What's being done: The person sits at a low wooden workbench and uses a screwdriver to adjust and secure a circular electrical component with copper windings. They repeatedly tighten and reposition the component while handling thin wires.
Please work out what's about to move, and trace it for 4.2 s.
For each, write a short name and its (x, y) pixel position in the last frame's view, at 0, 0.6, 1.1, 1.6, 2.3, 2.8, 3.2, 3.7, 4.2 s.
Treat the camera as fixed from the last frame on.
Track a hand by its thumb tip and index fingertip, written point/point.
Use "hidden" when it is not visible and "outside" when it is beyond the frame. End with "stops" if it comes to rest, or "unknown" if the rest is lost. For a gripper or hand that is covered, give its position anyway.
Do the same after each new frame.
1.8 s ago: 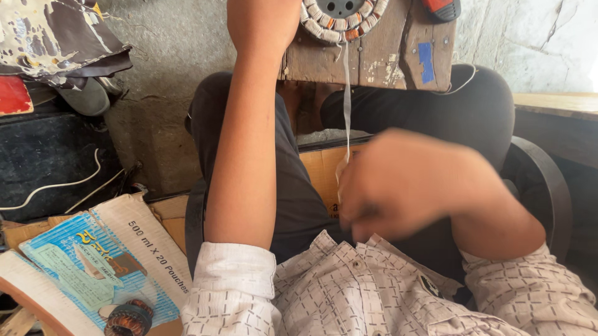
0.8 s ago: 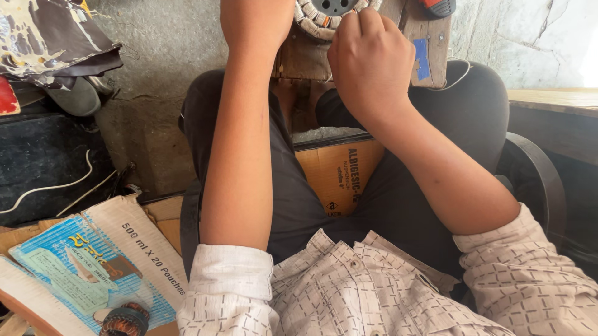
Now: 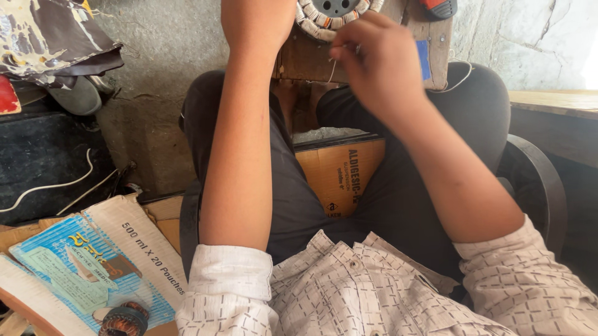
round stator with copper windings: (336, 8) (337, 8) (333, 6) (336, 10) (337, 3) (338, 4) (336, 7) (349, 8) (360, 2)
white binding thread: (334, 67) (346, 117) (338, 62) (336, 78) (339, 69) (343, 69) (372, 128) (345, 69) (345, 69)
left hand: outside outside outside outside outside outside outside (348, 37)/(344, 38) (337, 43)/(344, 38)
right hand: (337, 50)/(342, 45) (388, 265)/(388, 264) (351, 39)/(358, 30) (345, 43)/(355, 48) (343, 50)/(355, 40) (363, 106)/(360, 104) outside/(515, 281) outside outside/(478, 2)

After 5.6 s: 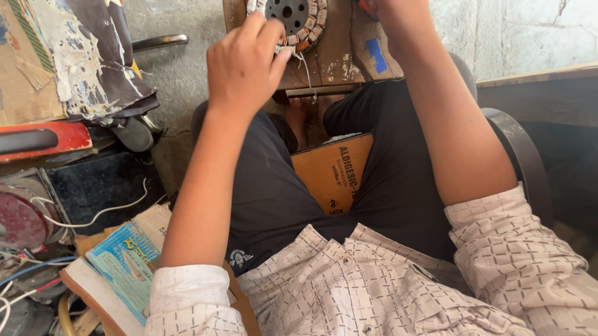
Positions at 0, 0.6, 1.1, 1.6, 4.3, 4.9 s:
round stator with copper windings: (290, 13) (287, 15) (283, 16) (283, 16) (288, 25) (272, 37)
white binding thread: (306, 73) (303, 71) (300, 72) (269, 47) (326, 47) (297, 61)
left hand: (289, 50)/(277, 41) (288, 57)/(283, 55) (279, 51)/(258, 64) (246, 23)/(219, 56) (293, 52)/(290, 53) (248, 28)/(247, 41)

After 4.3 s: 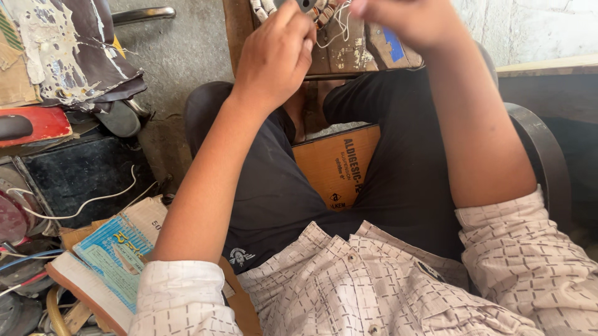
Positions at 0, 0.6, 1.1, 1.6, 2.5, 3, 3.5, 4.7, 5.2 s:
round stator with copper windings: (304, 5) (283, 18) (289, 24) (294, 22) (305, 22) (303, 24) (283, 9) stops
white binding thread: (338, 30) (311, 42) (346, 70) (329, 89) stops
left hand: (306, 36)/(302, 38) (253, 6)/(251, 20) (279, 24)/(277, 29) (290, 39)/(289, 29) (290, 29)/(293, 26) (283, 25)/(291, 25) outside/(232, 7) (254, 2)/(244, 7) (254, 1)/(243, 9)
right hand: (347, 21)/(348, 11) (312, 49)/(319, 42) (363, 140)/(384, 123) (445, 25)/(442, 38) (362, 22)/(361, 21) (359, 23)/(361, 20) (306, 38)/(308, 34) unknown

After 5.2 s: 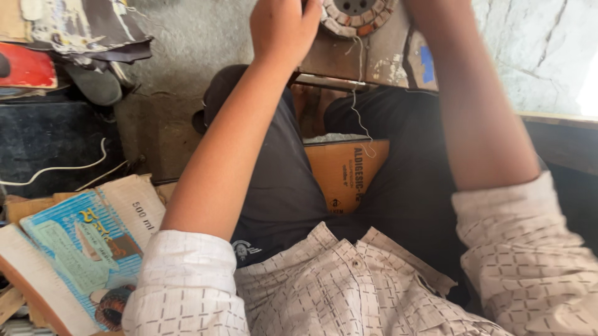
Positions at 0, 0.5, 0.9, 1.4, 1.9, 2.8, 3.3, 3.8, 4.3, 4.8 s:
round stator with copper windings: (355, 7) outside outside outside outside outside outside stops
yellow-handled screwdriver: hidden hidden (398, 37) (392, 43) (397, 39) (371, 56) (392, 42) (390, 42) (379, 44) (371, 40)
left hand: outside outside (330, 3)/outside outside outside outside outside outside outside/(306, 15) outside/(306, 15)

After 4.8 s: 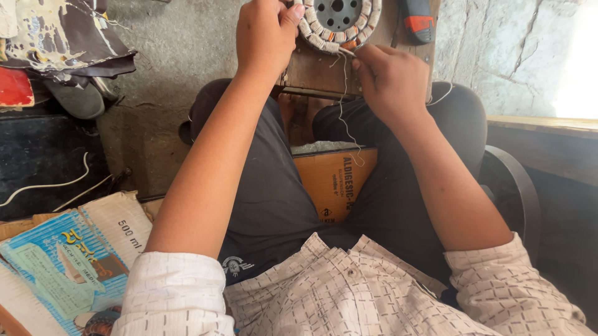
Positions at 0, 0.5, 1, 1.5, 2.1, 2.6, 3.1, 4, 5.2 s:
round stator with copper windings: (337, 11) (336, 14) (340, 18) (347, 14) (362, 21) (374, 16) (354, 22) (372, 24) (375, 27)
yellow-handled screwdriver: (356, 56) (355, 58) (357, 61) (386, 51) (394, 42) (401, 42) (397, 37) (404, 42) (404, 44)
left hand: (301, 6)/(291, 32) (297, 2)/(287, 13) (305, 4)/(294, 12) (345, 46)/(340, 48) (348, 38)/(356, 41) (349, 42)/(349, 47) (330, 13)/(343, 18) (340, 33)/(342, 33) (349, 34)/(345, 31)
right hand: (357, 59)/(362, 61) (356, 59)/(359, 59) (358, 65)/(362, 64) (381, 54)/(383, 53) (387, 44)/(393, 47) (393, 43)/(397, 46) (391, 40)/(395, 43) (386, 47)/(395, 46) (385, 50)/(394, 50)

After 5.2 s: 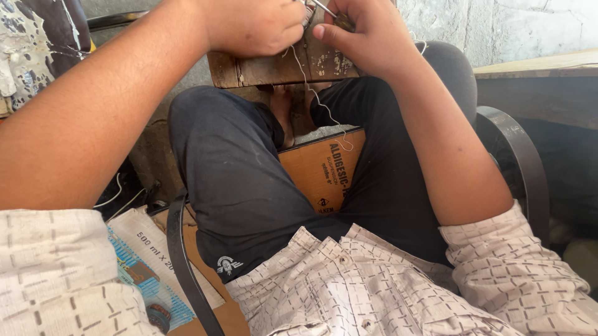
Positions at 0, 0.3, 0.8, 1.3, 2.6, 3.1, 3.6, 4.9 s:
round stator with copper windings: (301, 8) (295, 11) (279, 14) (280, 18) (276, 19) stops
yellow-handled screwdriver: (339, 19) (336, 18) (304, 38) (296, 40) (285, 77) (261, 96) (253, 63) (268, 44)
left hand: (275, 24)/(270, 22) (271, 18)/(270, 20) (267, 45)/(264, 33) (265, 40)/(261, 40) (235, 17)/(231, 38) (252, 55)/(254, 66) (264, 51)/(253, 63) (269, 44)/(254, 49)
right hand: (318, 31)/(332, 28) (317, 30)/(330, 28) (310, 41)/(311, 40) (302, 45)/(305, 46) (284, 66)/(273, 75) (259, 100)/(261, 98) (304, 39)/(319, 48) (301, 37)/(318, 44)

